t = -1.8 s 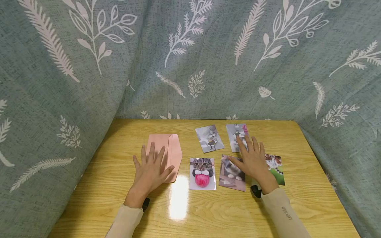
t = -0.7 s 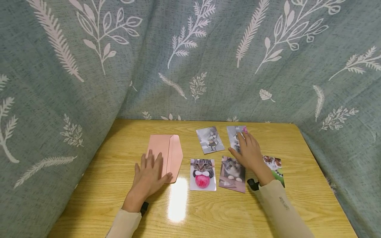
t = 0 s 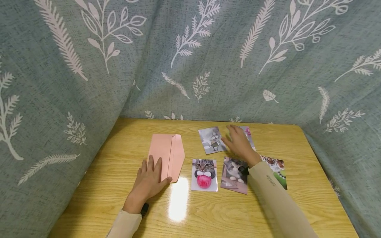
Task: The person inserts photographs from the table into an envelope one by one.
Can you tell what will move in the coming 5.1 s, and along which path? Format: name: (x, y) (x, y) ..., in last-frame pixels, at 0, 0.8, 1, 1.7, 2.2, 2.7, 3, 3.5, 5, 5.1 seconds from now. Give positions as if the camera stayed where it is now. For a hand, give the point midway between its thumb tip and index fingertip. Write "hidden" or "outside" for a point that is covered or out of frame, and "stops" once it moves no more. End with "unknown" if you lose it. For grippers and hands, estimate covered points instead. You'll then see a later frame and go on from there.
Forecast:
pale grey kitten photograph: (212, 140) (211, 141) (211, 141) (212, 141) (213, 141) (207, 142) (200, 143) (190, 147) (181, 153) (181, 153)
right hand: (219, 132) (211, 129) (210, 130) (212, 128) (216, 126) (212, 128) (205, 130) (195, 133) (185, 139) (186, 139)

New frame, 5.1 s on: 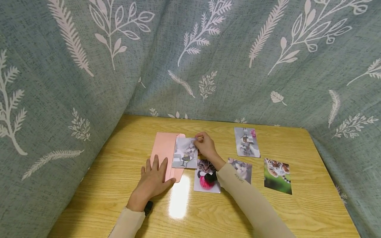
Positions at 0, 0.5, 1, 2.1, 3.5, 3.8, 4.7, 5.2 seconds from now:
pale grey kitten photograph: (185, 153) (185, 154) (183, 155) (179, 156) (179, 157) (179, 157) (178, 157) (176, 157)
right hand: (190, 139) (190, 140) (187, 141) (178, 141) (182, 147) (182, 151) (179, 150) (176, 150)

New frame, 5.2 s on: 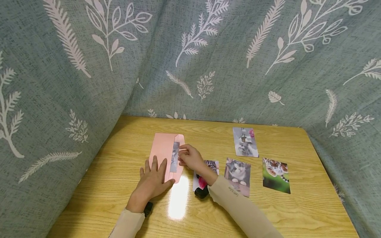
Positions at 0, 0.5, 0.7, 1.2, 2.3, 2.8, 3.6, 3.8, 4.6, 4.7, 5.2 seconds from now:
photograph of tabby cat with pink ball: (203, 180) (203, 180) (203, 180) (203, 180) (203, 180) (203, 180) (212, 176) (211, 177) (212, 174) (212, 174) (211, 171)
right hand: (174, 150) (171, 150) (171, 151) (170, 151) (194, 154) (211, 158) (211, 165) (211, 165) (215, 159) (216, 159) (215, 156)

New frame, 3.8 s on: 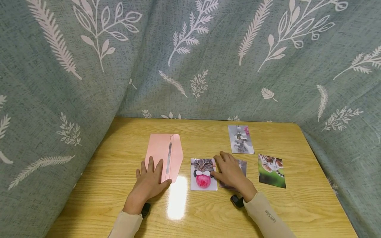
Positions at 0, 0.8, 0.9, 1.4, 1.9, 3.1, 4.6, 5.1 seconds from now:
photograph of tabby cat with pink ball: (204, 175) (204, 171) (205, 171) (203, 168) (196, 162) (182, 155) (173, 158) (172, 159)
right hand: (207, 164) (211, 158) (211, 157) (210, 155) (204, 148) (189, 143) (174, 145) (171, 146)

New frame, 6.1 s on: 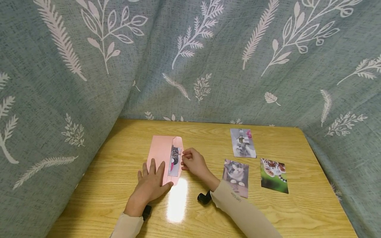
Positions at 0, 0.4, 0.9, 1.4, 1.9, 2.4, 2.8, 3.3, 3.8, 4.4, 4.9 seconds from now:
right hand: (178, 155) (177, 156) (174, 155) (171, 154) (169, 154) (168, 155) (169, 155) (181, 156) (202, 158) (230, 161) (241, 166)

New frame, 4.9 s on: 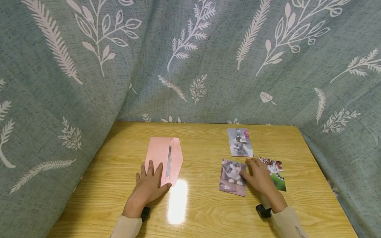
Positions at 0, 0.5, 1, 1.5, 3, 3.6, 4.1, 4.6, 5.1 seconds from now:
mauve photograph of grey and white cat: (233, 177) (233, 177) (233, 177) (231, 177) (199, 157) (187, 154) (182, 156) (180, 158) (177, 160)
right hand: (238, 165) (238, 168) (237, 164) (235, 161) (205, 144) (194, 141) (189, 143) (185, 144) (181, 146)

